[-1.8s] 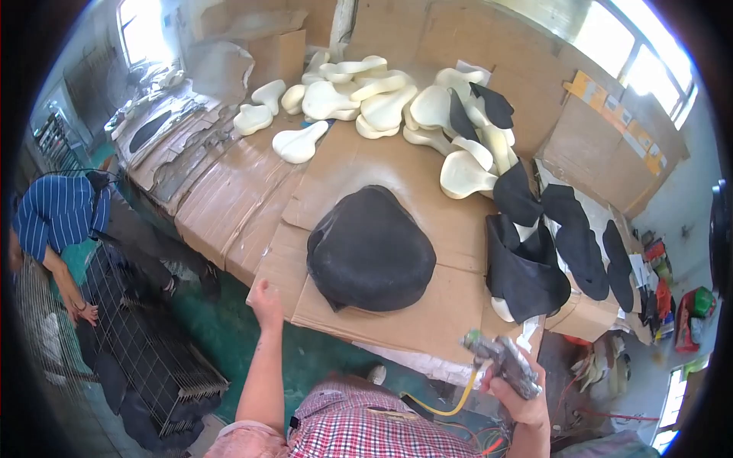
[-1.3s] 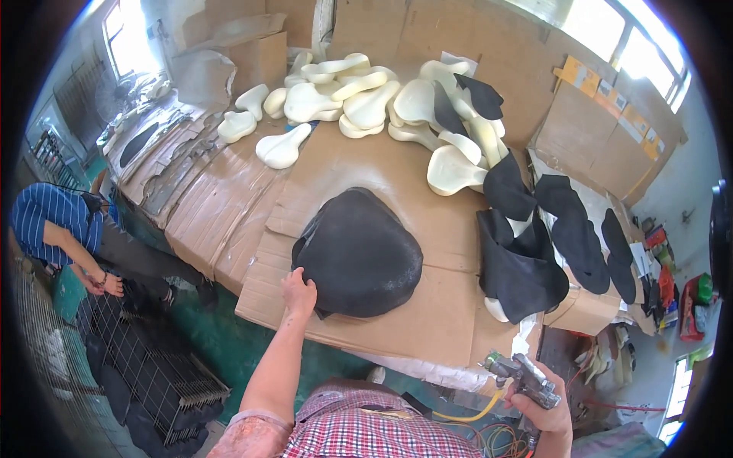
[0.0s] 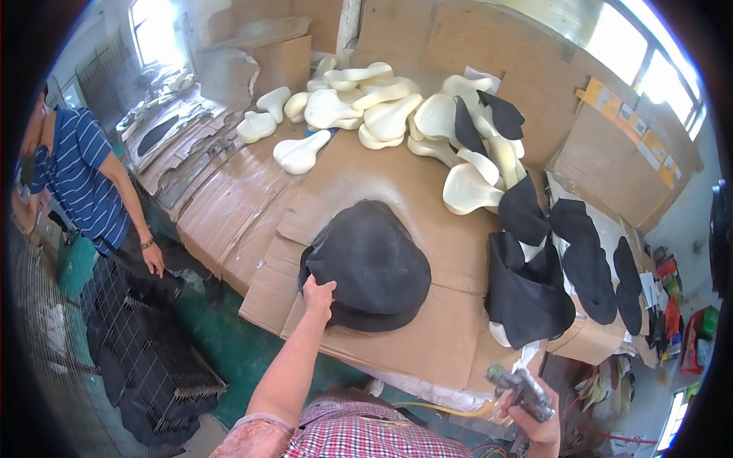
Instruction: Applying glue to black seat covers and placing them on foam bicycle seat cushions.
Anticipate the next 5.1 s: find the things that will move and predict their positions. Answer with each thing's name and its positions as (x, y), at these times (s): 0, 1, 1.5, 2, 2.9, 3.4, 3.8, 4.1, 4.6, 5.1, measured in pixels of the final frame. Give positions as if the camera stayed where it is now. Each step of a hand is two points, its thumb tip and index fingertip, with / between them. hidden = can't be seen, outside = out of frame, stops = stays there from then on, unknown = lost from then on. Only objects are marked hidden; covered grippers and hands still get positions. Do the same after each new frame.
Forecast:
glue spray gun: (523, 390) (382, 247) hidden hidden hidden hidden hidden hidden hidden hidden
black seat cover: (369, 259) (253, 240) (98, 424) (72, 412) hidden hidden hidden hidden hidden hidden
black seat cover: hidden (315, 314) (315, 314) (315, 314) (315, 314) (315, 314) (315, 314) (315, 314) (333, 281) (333, 268)
left hand: (335, 283)/(328, 270) (254, 177)/(250, 163) (92, 269)/(89, 267) (95, 331)/(84, 318) (237, 330)/(230, 318) (260, 321)/(253, 311) (262, 322)/(263, 319) (261, 320)/(269, 321) (302, 292)/(297, 282) (297, 308)/(295, 299)
right hand: (514, 409)/(519, 373) (383, 232)/(375, 235) (372, 223)/(366, 228) (355, 228)/(350, 234) (388, 244)/(380, 247) (390, 252)/(383, 255) (400, 260)/(393, 264) (392, 248)/(385, 250) (420, 296)/(410, 294) (393, 293)/(385, 293)

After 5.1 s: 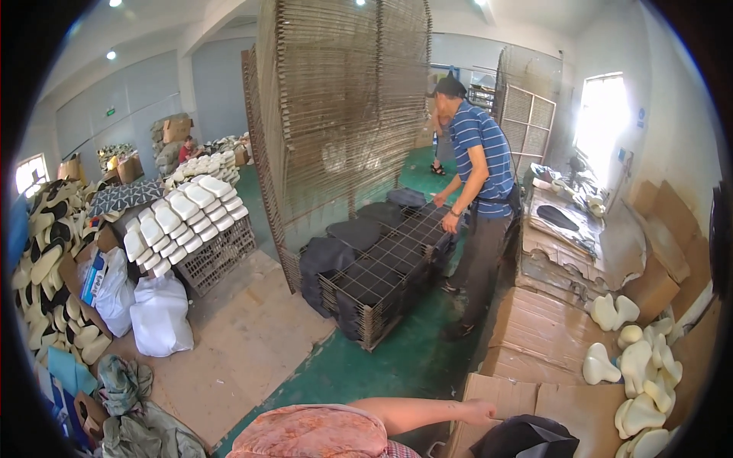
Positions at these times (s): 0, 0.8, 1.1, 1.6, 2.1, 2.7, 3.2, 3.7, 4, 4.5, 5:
black seat cover: (525, 440) (526, 456) outside outside outside outside outside outside outside stops
left hand: (487, 421)/(492, 417) outside outside outside outside outside outside outside outside/(540, 453) (527, 440)/(536, 424) outside

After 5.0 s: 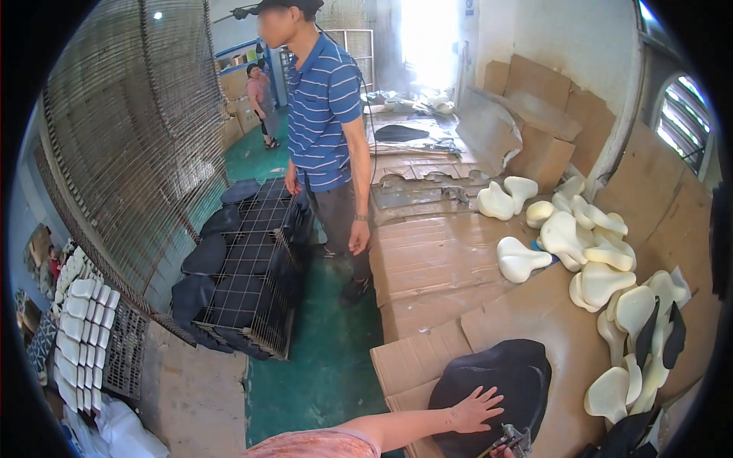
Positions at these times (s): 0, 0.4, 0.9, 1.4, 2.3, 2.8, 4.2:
glue spray gun: (514, 442) outside outside outside hidden hidden hidden
black seat cover: (493, 395) (493, 395) (493, 395) (493, 395) (493, 395) (504, 397) (547, 414)
left hand: (486, 427)/(502, 408) (488, 409)/(498, 388) (495, 408)/(505, 386) (391, 333)/(388, 315) (415, 358)/(416, 348) (454, 380)/(456, 368) (553, 362)/(563, 340)
right hand: (507, 450)/(504, 445) outside outside outside unknown

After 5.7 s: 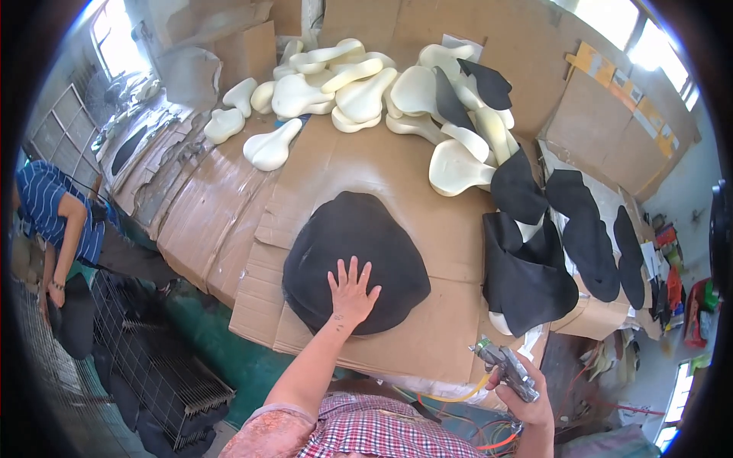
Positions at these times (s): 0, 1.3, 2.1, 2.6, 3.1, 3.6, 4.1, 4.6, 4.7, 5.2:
glue spray gun: (508, 369) (527, 389) (516, 405) (545, 382) (525, 392) (518, 394) (510, 411) (522, 399) (512, 392) (538, 353)
black seat cover: (356, 263) (356, 263) (353, 265) (350, 265) (349, 264) (174, 357) (127, 339) (73, 286) (62, 307) (62, 307)
black seat cover: hidden hidden hidden hidden hidden (343, 274) (343, 274) (343, 274) (343, 274) (354, 264)
right hand: (497, 390)/(503, 353) (511, 411)/(524, 373) (507, 431)/(505, 396) (529, 413)/(536, 373) (513, 417)/(519, 376) (506, 419)/(508, 379) (503, 438)/(509, 393) (504, 422)/(511, 387) (495, 419)/(499, 384) (520, 381)/(524, 346)

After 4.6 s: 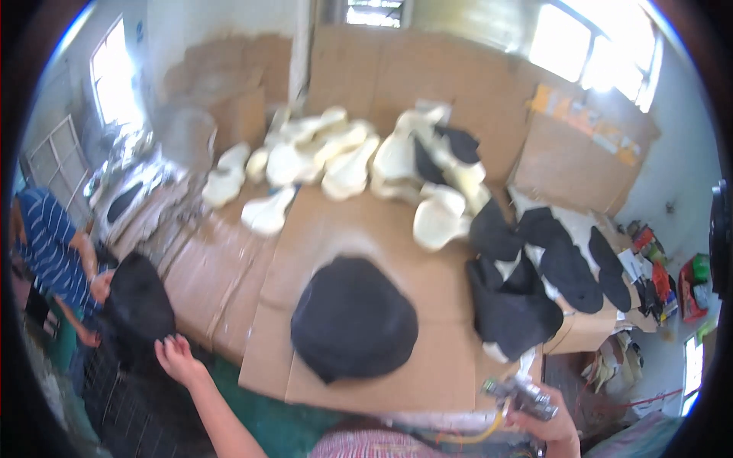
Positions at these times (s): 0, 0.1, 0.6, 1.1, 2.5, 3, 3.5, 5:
glue spray gun: (523, 396) (512, 391) (526, 355) (520, 386) (527, 391) (505, 401) (524, 395) (539, 394)
black seat cover: (140, 307) (127, 322) (127, 322) (127, 322) hidden hidden hidden hidden
black seat cover: (354, 318) (354, 318) (359, 313) (357, 316) (209, 350) (182, 356) (151, 334) (133, 401)
left hand: (166, 339)/(159, 338) (214, 334)/(207, 327) (303, 326)/(300, 323) (305, 331)/(288, 325) (155, 335)/(152, 327) (138, 350)/(136, 343) (157, 345)/(157, 343) (311, 346)/(302, 341)
right hand: (512, 418)/(511, 389) (504, 416)/(500, 387) (516, 380)/(513, 353) (518, 411)/(513, 379) (523, 415)/(516, 381) (501, 426)/(494, 390) (518, 412)/(517, 380) (541, 417)/(532, 384)

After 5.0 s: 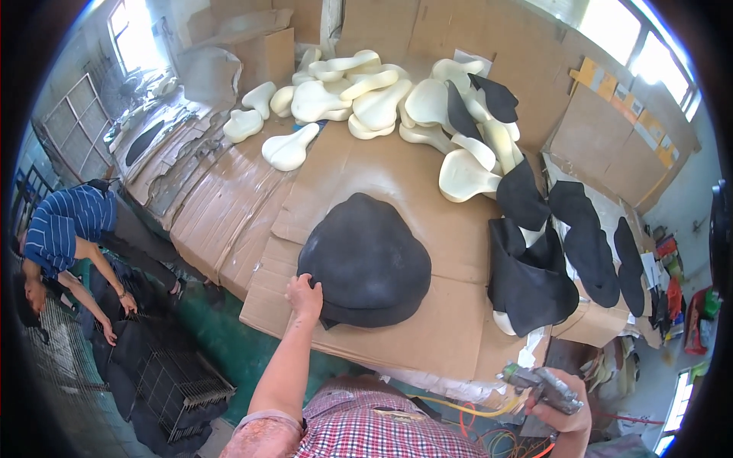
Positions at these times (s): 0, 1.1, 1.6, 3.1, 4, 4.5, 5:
glue spray gun: (543, 386) (534, 369) (502, 386) (525, 377) (538, 377) (519, 378) (502, 365)
black seat cover: (364, 260) (170, 295) (142, 267) hidden hidden hidden hidden
black seat cover: hidden (356, 263) (356, 263) (364, 257) (362, 257) (166, 309) (142, 287)
left hand: (318, 286)/(310, 279) (124, 273)/(117, 264) (123, 292)/(119, 296) (313, 281)/(298, 279) (320, 277)/(315, 265) (128, 293)/(128, 282) (105, 317)/(107, 309)
right hand: (539, 413)/(539, 373) (520, 396)/(525, 353) (493, 414)/(492, 369) (519, 405)/(520, 364) (530, 403)/(532, 363) (514, 404)/(512, 362) (488, 390)/(492, 348)

